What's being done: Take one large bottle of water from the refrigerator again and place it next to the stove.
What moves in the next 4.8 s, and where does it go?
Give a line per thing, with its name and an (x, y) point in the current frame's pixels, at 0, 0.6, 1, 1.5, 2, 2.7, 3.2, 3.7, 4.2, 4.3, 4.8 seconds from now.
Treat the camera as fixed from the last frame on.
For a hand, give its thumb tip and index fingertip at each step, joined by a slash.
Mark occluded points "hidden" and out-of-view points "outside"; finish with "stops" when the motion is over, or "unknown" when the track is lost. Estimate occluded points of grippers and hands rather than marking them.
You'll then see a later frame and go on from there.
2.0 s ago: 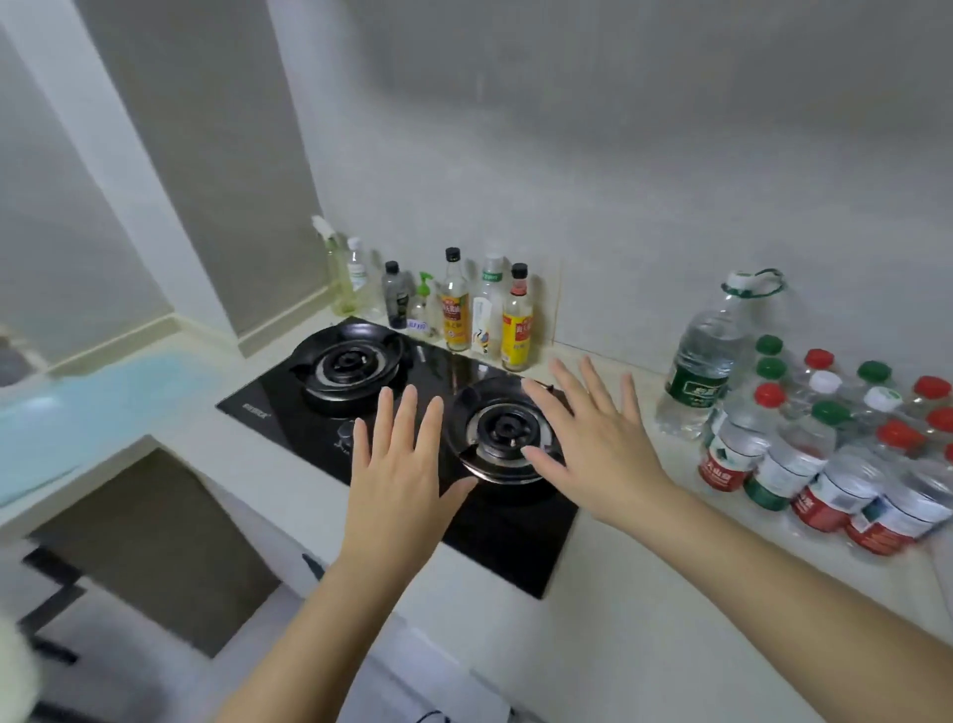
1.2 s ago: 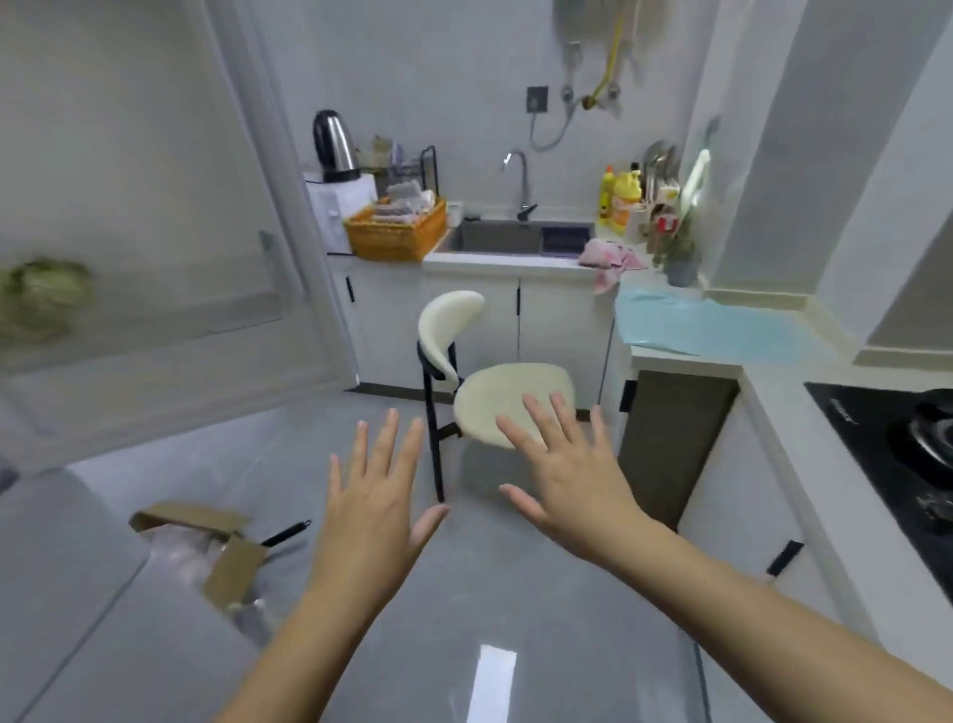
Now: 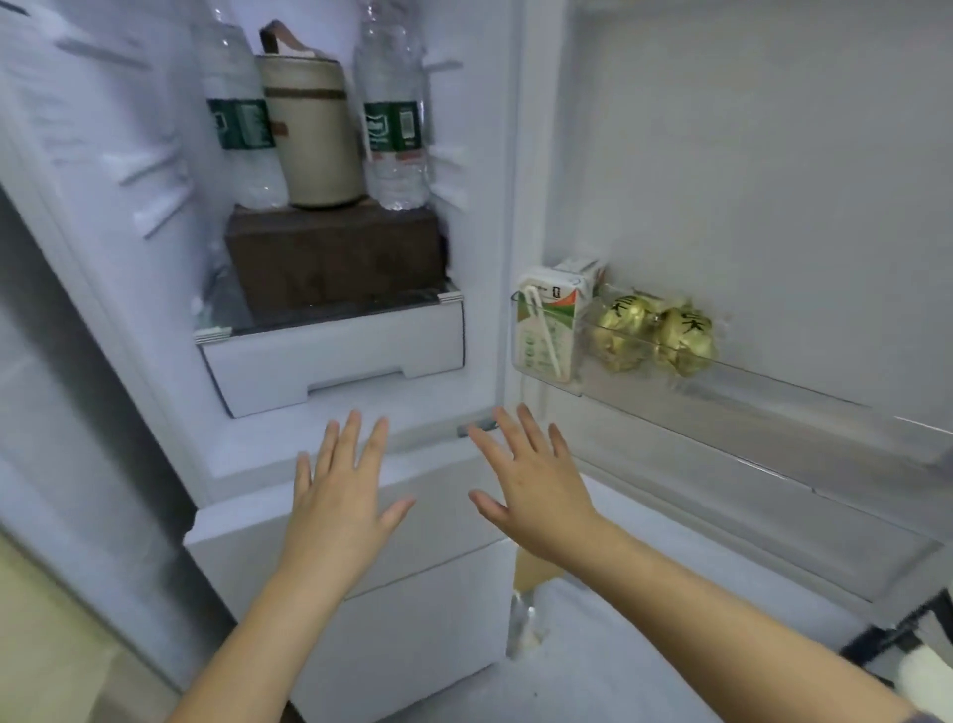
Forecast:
large water bottle with green label and handle: (240, 107) (240, 107) (240, 107) (240, 107) (238, 97) (243, 100) (244, 104) (248, 100) (291, 94) (298, 94) (330, 124)
left hand: (413, 484)/(376, 407) (293, 296)/(252, 239) (268, 206)/(228, 175) (266, 168)/(202, 148) (277, 168)/(228, 146) (291, 184)/(250, 161) (291, 190)/(251, 167) (289, 194)/(261, 173) (314, 202)/(282, 159) (322, 200)/(294, 164) (347, 251)/(311, 187)
right hand: (471, 483)/(471, 418) (328, 308)/(333, 258) (312, 199)/(318, 165) (309, 205)/(313, 177) (308, 206)/(314, 175) (310, 206)/(315, 176) outside/(277, 5) outside outside outside (333, 2)/(341, 4)

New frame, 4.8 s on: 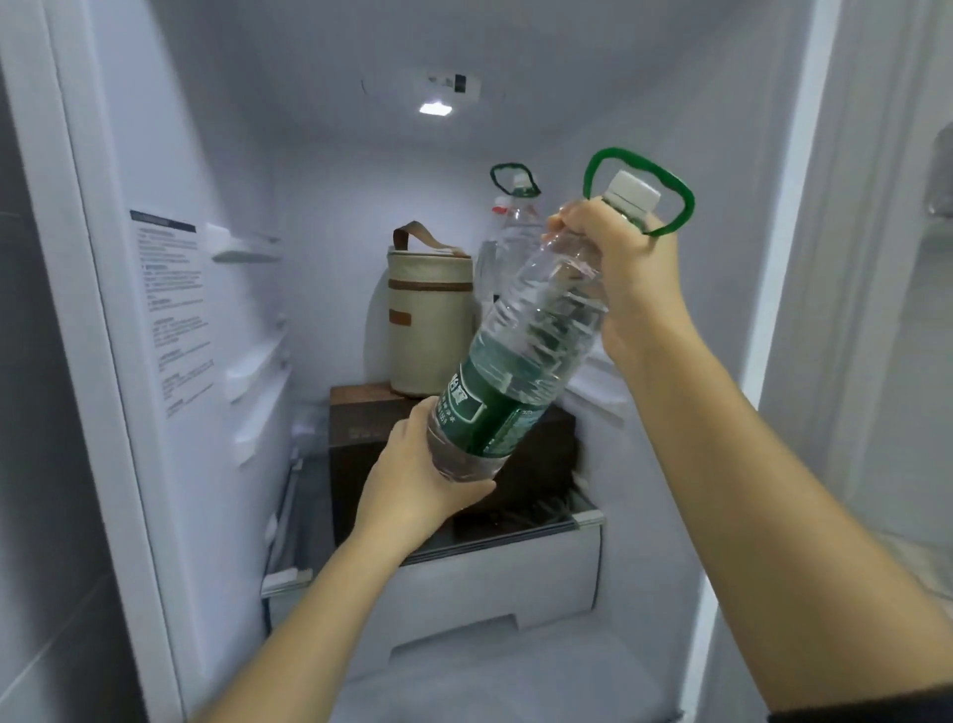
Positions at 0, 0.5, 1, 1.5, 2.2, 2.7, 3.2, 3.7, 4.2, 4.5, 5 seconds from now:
large water bottle with green label and handle: (526, 346) (556, 563) (541, 585) (540, 585) (588, 643) outside hidden hidden hidden hidden hidden
left hand: (496, 485)/(453, 397) (525, 691)/(484, 585) outside/(472, 618) outside/(476, 627) outside/(537, 664) outside unknown
right hand: (559, 217)/(564, 219) (571, 440)/(577, 445) (541, 479)/(543, 462) (553, 482)/(543, 472) (624, 559)/(621, 553) outside unknown

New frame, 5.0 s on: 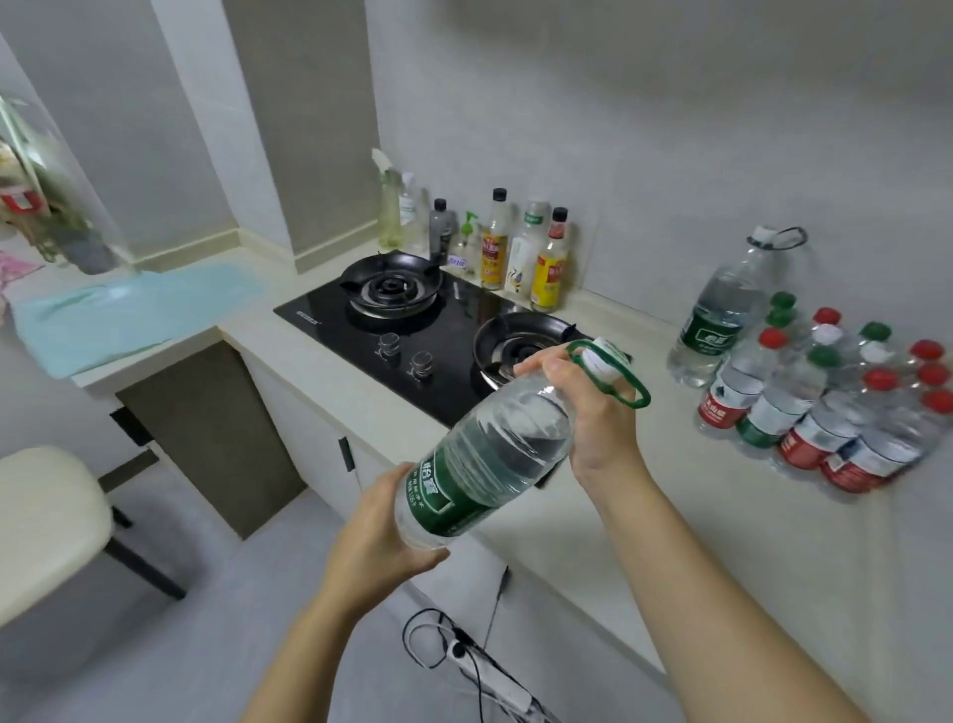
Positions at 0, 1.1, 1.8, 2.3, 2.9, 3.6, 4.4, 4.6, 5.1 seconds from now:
large water bottle with green label and handle: (494, 453) (648, 372) (690, 340) (710, 325) (719, 313) (715, 327) stops
left hand: (452, 551)/(428, 469) (644, 441)/(621, 408) (682, 414)/(657, 386) (699, 397)/(675, 368) (681, 386)/(678, 360) (689, 320)/(711, 334) (719, 416)/(695, 419) (718, 415)/(695, 417) (757, 440)/(733, 450)
right hand: (544, 361)/(530, 367) (652, 320)/(660, 313) (694, 285)/(705, 280) (720, 267)/(724, 277) (723, 268)/(726, 271) (722, 267)/(728, 269) (745, 361)/(768, 332) (747, 359)/(769, 328) (804, 376)/(815, 343)

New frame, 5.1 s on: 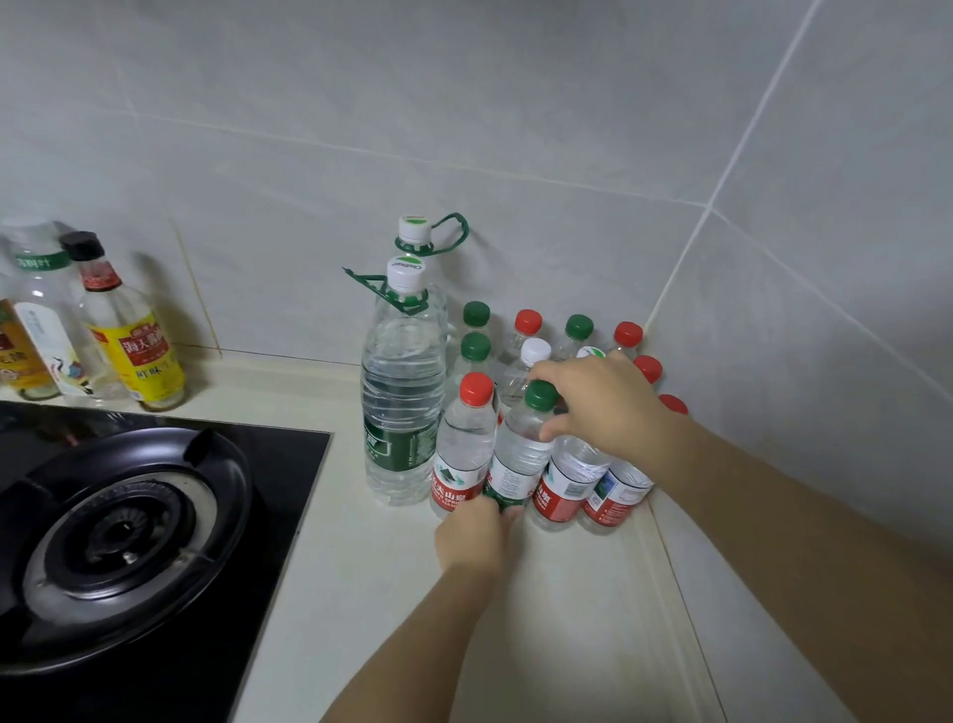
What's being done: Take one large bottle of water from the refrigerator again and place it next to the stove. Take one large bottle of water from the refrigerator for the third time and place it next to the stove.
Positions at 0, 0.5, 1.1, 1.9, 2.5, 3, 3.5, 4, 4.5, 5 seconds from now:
left hand: (512, 504)/(492, 524) (549, 522)/(518, 542) (562, 527)/(530, 526) outside unknown
right hand: (532, 421)/(529, 369) (565, 436)/(556, 378) (591, 440)/(585, 396) outside unknown

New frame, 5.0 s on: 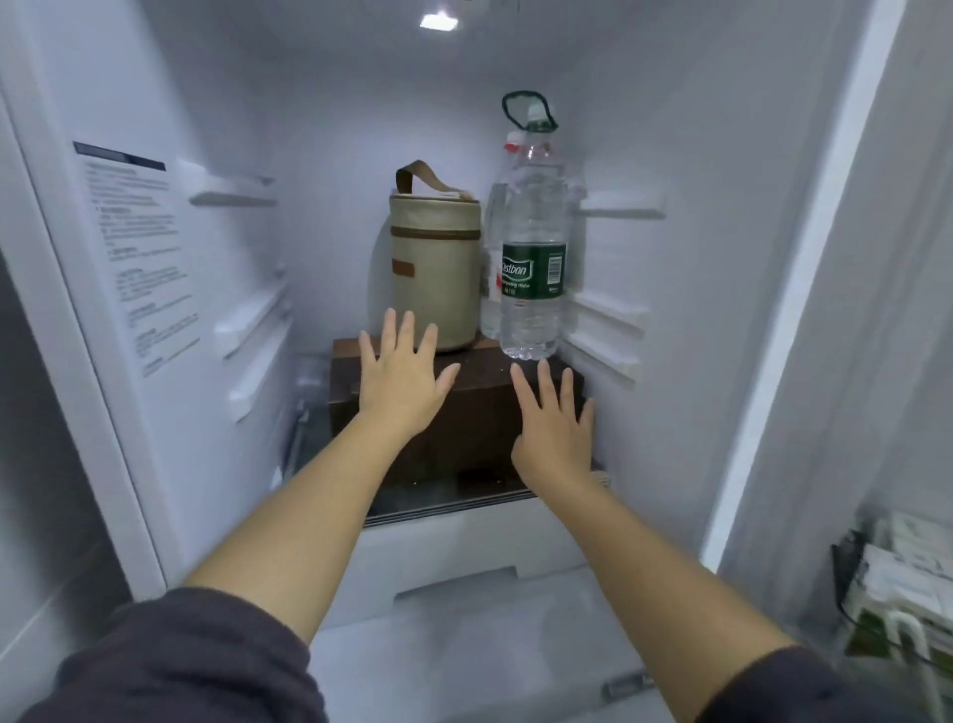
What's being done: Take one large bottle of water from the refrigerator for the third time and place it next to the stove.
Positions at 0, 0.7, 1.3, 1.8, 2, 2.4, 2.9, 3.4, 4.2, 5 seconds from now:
large water bottle with green label and handle: (535, 246) (535, 246) (532, 247) (545, 252) (543, 252) (545, 256) (576, 261) (580, 461) (568, 542) (575, 534)
left hand: (454, 359)/(431, 319) (450, 362)/(431, 336) (452, 361)/(432, 334) (453, 362)/(432, 337) (453, 361)/(432, 338) (453, 361)/(432, 338) (452, 359)/(432, 341) (445, 358)/(427, 355) (483, 469)/(479, 438) (587, 664)/(559, 565)
right hand: (529, 433)/(520, 358) (529, 299)/(560, 251) (502, 229)/(573, 172) (515, 227)/(594, 154) (513, 215)/(593, 142) (515, 127)/(551, 133) (585, 122)/(594, 120) (571, 321)/(576, 317) (558, 430)/(569, 431) (561, 431)/(568, 427)

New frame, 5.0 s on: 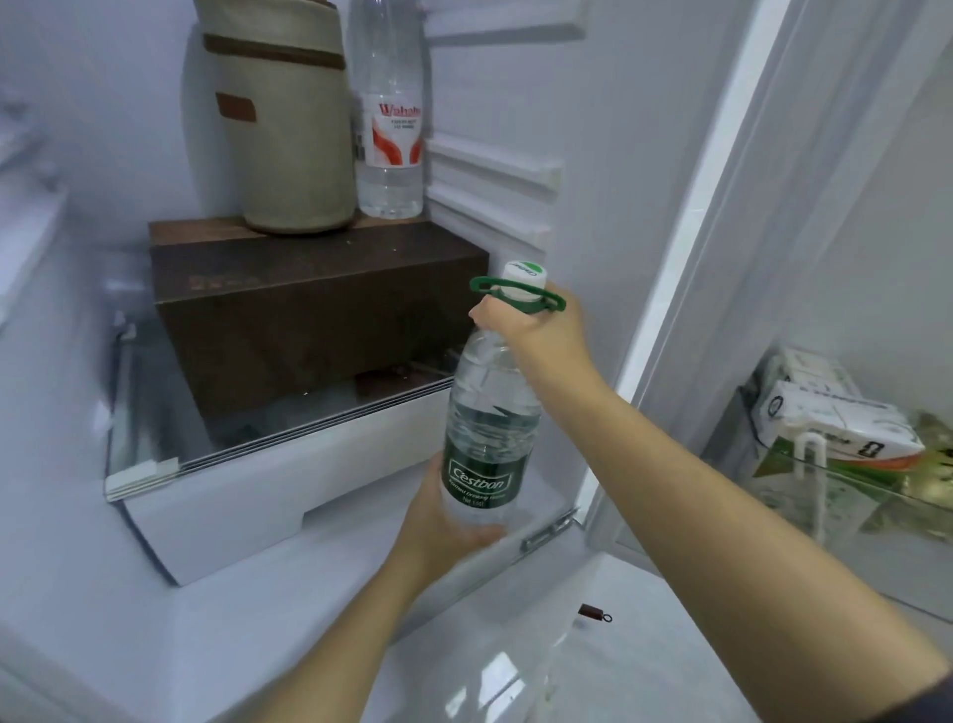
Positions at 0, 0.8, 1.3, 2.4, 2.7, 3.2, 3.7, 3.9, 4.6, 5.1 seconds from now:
large water bottle with green label and handle: (493, 417) (567, 497) outside hidden hidden hidden hidden hidden hidden hidden
left hand: (513, 531)/(477, 450) (535, 577)/(499, 501) outside/(797, 718) outside unknown
right hand: (478, 311)/(484, 307) (607, 433)/(627, 422) outside unknown

